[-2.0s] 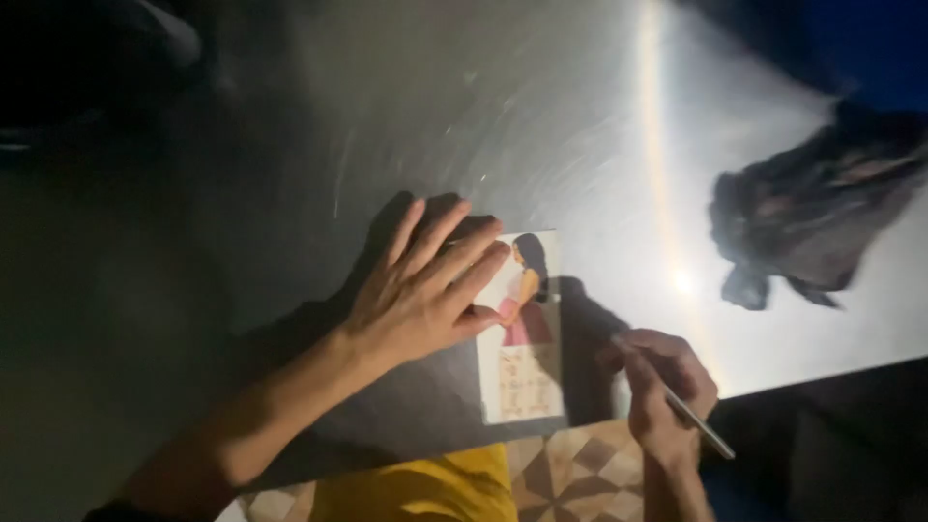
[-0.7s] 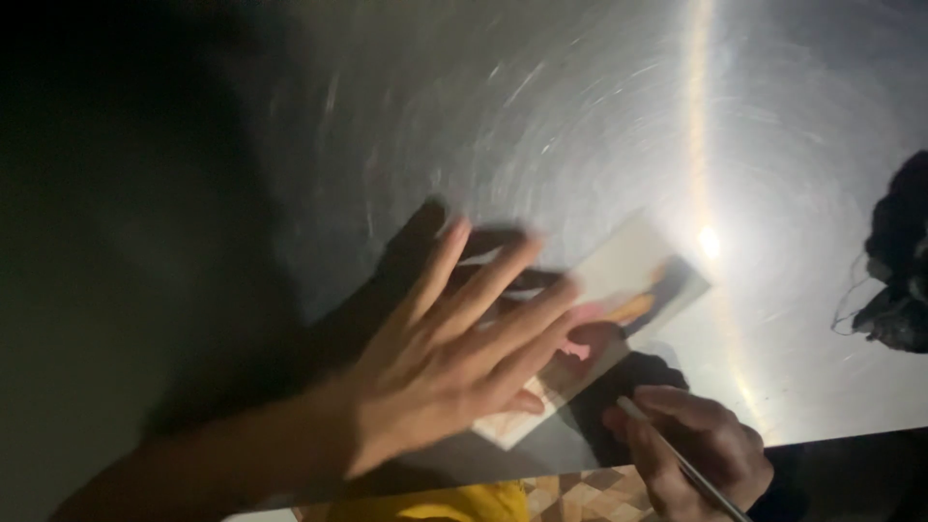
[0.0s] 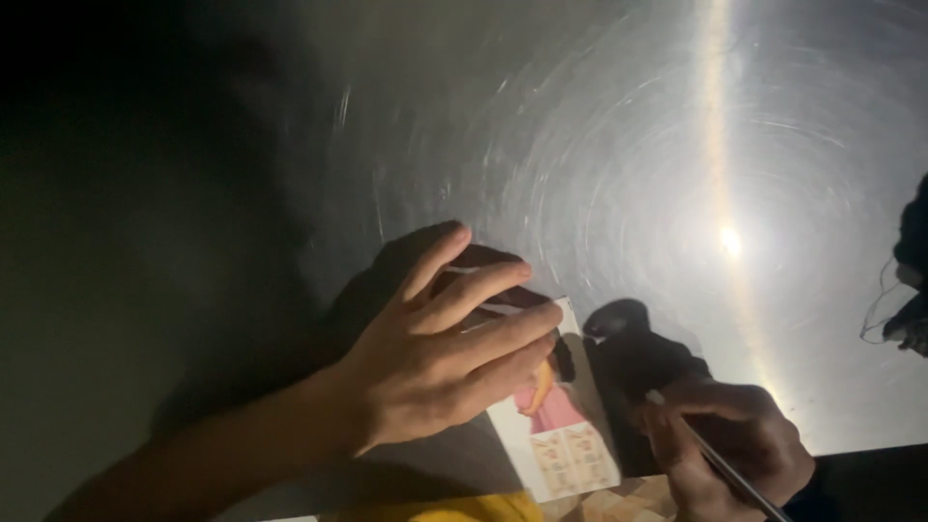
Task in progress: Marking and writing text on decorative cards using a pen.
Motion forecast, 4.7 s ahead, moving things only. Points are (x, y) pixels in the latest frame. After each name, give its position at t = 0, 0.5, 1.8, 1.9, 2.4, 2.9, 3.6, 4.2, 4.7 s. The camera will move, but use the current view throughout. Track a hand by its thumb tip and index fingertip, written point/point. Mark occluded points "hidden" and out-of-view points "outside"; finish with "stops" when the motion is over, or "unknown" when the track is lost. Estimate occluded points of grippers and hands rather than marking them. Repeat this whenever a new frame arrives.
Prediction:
decorative card with a woman in pink: (548, 403) (541, 384) (520, 329) (521, 331) (521, 330) (520, 329) (522, 331) (516, 327) (511, 323)
slim silver pen: (710, 455) (668, 396) (606, 333) (604, 330) (606, 329) (606, 332) (606, 332) (597, 331) (597, 338)
left hand: (536, 376)/(552, 347) (516, 353)/(512, 341) (513, 354)/(506, 318) (511, 355)/(504, 318) (510, 355)/(497, 324) (509, 355)/(502, 317) (505, 350)/(509, 313) (497, 346)/(497, 317) (502, 352)/(508, 309)
right hand: (665, 408)/(678, 402) (620, 359)/(642, 344) (571, 298)/(598, 313) (570, 296)/(592, 311) (564, 299)/(593, 308) (565, 302)/(583, 313) (563, 298)/(589, 303) (559, 295)/(591, 307) (561, 310)/(583, 313)

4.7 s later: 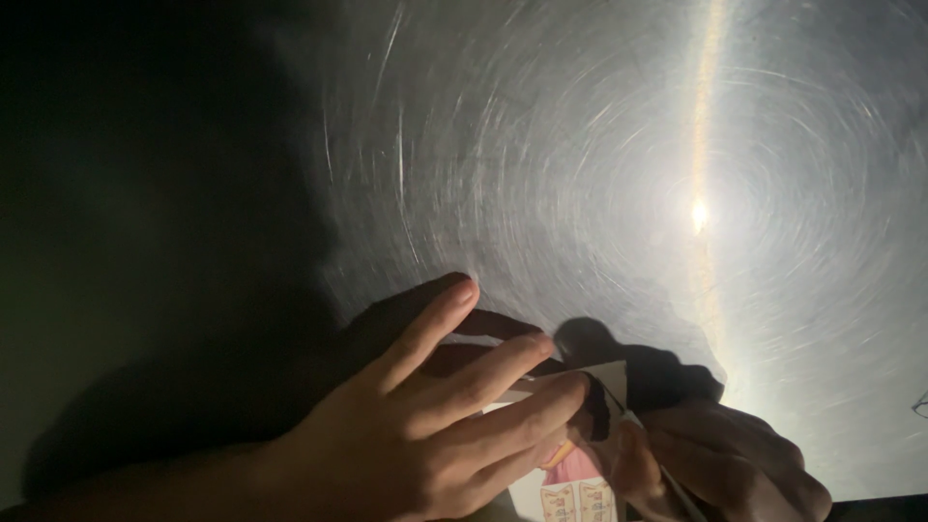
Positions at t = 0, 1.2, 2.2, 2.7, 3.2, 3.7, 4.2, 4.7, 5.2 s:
slim silver pen: (661, 470) (662, 472) (648, 481) (652, 480) (658, 477) (653, 492) (665, 488) (662, 491) (662, 496)
left hand: (559, 495)/(560, 428) (554, 467)/(537, 418) (548, 451)/(534, 418) (547, 441)/(539, 412) (548, 449)/(534, 412) (547, 449)/(529, 414) (553, 452)/(543, 410) (553, 455)/(537, 417) (555, 459)/(540, 418)
right hand: (615, 419)/(645, 435) (630, 418)/(665, 433) (628, 452)/(650, 444) (615, 440)/(643, 445) (620, 451)/(649, 442) (628, 467)/(640, 455) (638, 452)/(655, 459) (636, 463)/(653, 459) (640, 462)/(657, 466)

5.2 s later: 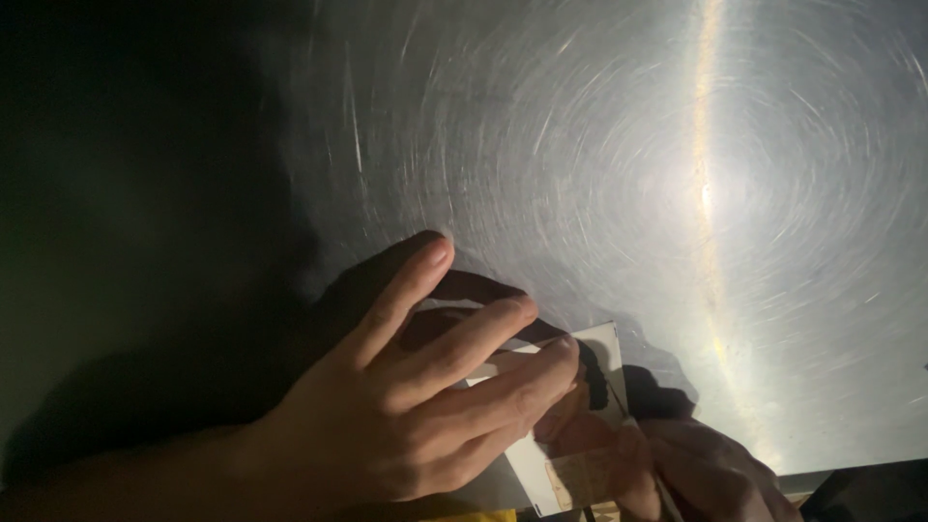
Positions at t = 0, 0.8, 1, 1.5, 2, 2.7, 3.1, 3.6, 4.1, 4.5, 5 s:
decorative card with a woman in pink: (561, 423) (566, 426) (566, 425) (566, 423) (566, 420) (562, 414) (565, 405) (559, 404) (555, 403) stops
slim silver pen: (652, 470) (657, 475) (653, 476) (648, 475) (650, 474) (650, 472) (671, 479) (659, 468) (654, 465) (648, 465) (643, 470)
left hand: (541, 431)/(527, 390) (548, 432)/(535, 391) (547, 430)/(541, 384) (554, 435)/(554, 380) (551, 434)/(554, 385) (548, 437)/(552, 380) (535, 420)/(551, 373) (535, 434)/(555, 393) (533, 420)/(561, 388) (537, 427)/(548, 388) (532, 429)/(542, 379)
right hand: (632, 436)/(649, 440) (630, 445)/(646, 447) (632, 448)/(639, 446) (620, 442)/(627, 438) (623, 445)/(630, 448) (626, 438)/(632, 447) (637, 459)/(647, 442) (633, 427)/(668, 425) (626, 426)/(663, 427) (624, 422)/(655, 424) (618, 420)/(645, 428)

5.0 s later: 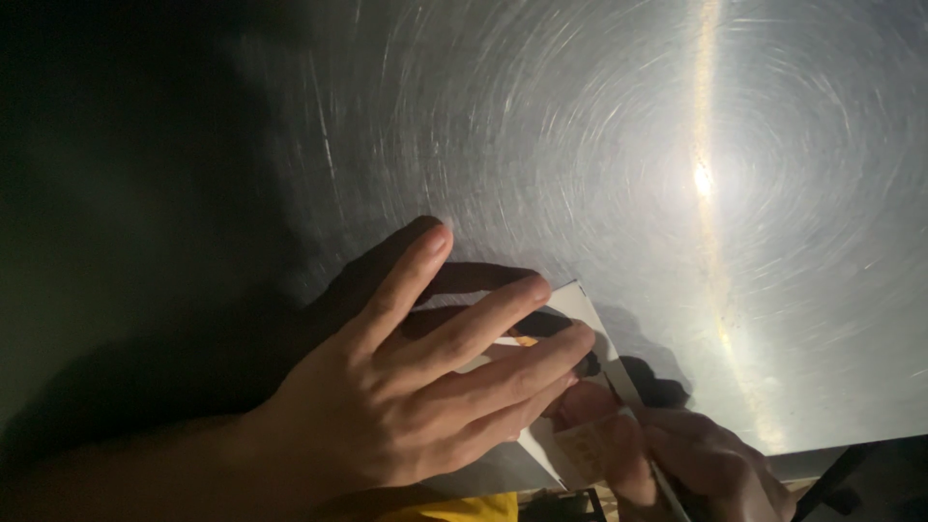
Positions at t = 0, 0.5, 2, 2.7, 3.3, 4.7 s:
decorative card with a woman in pink: (557, 389) (555, 388) (530, 379) stops
slim silver pen: (651, 460) (637, 463) (617, 488) stops
left hand: (539, 419)/(548, 368) (542, 400)/(546, 368) (533, 410)/(555, 378) (540, 410)/(553, 384) (539, 404)/(555, 383) (527, 398)/(553, 374)
right hand: (626, 409)/(652, 417) (611, 409)/(640, 418) (585, 436)/(627, 449) (578, 435)/(620, 450) (580, 434)/(618, 450) (590, 442)/(630, 450)

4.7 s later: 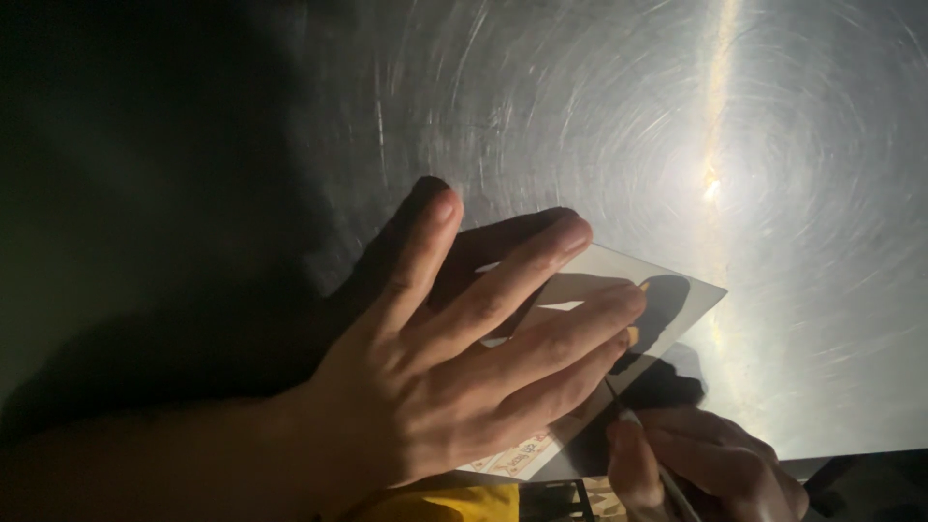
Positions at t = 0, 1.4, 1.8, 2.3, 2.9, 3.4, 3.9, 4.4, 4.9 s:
decorative card with a woman in pink: (576, 355) (575, 353) (572, 349) (569, 346) (568, 348) (565, 344) (559, 342) stops
slim silver pen: (657, 463) (651, 462) (645, 462) (644, 462) (648, 464) (647, 465) (646, 465) (650, 461) (628, 462)
left hand: (569, 368)/(600, 342) (571, 366)/(608, 337) (572, 363)/(603, 334) (568, 359)/(618, 326) (581, 385)/(613, 328) (585, 354)/(627, 321) (569, 393)/(608, 346) (564, 394)/(586, 343) (577, 380)/(600, 339)
right hand: (625, 417)/(668, 426) (616, 420)/(662, 428) (614, 420)/(657, 434) (618, 415)/(661, 432) (623, 411)/(661, 426) (627, 417)/(662, 429) (612, 411)/(651, 425) (622, 412)/(660, 418) (607, 414)/(642, 426)

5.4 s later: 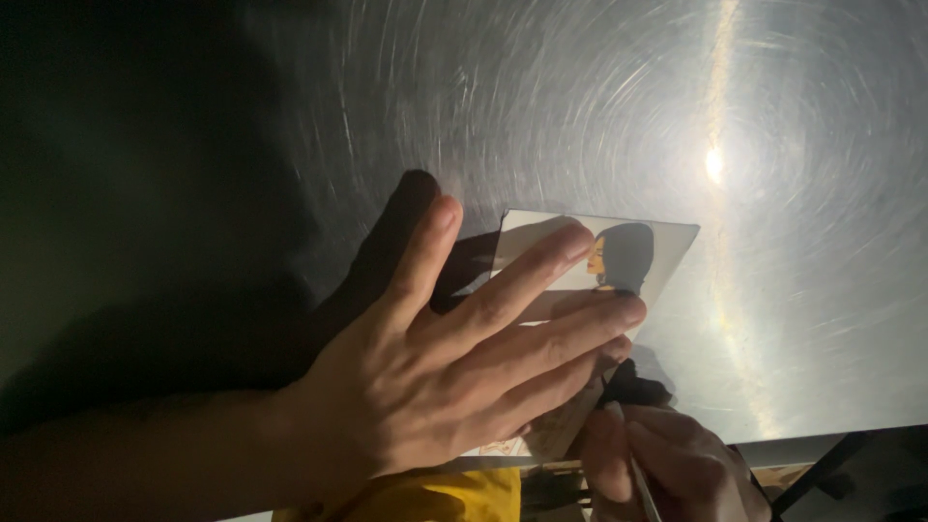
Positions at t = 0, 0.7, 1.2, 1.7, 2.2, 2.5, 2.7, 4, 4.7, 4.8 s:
decorative card with a woman in pink: (560, 335) (556, 333) (556, 332) (554, 331) (553, 331) (561, 333) (544, 321) (639, 369) (633, 356) (635, 355)
slim silver pen: (632, 458) (628, 463) (633, 465) (628, 467) (628, 471) (636, 476) (672, 484) (685, 437) (678, 422) (677, 420)
left hand: (569, 371)/(619, 324) (568, 365)/(614, 337) (548, 373)/(589, 344) (549, 369)/(611, 339) (552, 368)/(620, 339) (558, 368)/(634, 337) (576, 391)/(636, 323) (588, 369)/(594, 348) (591, 381)/(586, 347) (596, 379)/(591, 342)
right hand: (607, 412)/(638, 426) (606, 416)/(641, 433) (599, 412)/(638, 427) (601, 415)/(635, 438) (600, 412)/(635, 440) (606, 418)/(644, 443) (656, 453)/(677, 446) (649, 390)/(697, 381) (638, 374)/(675, 386) (636, 372)/(673, 384)

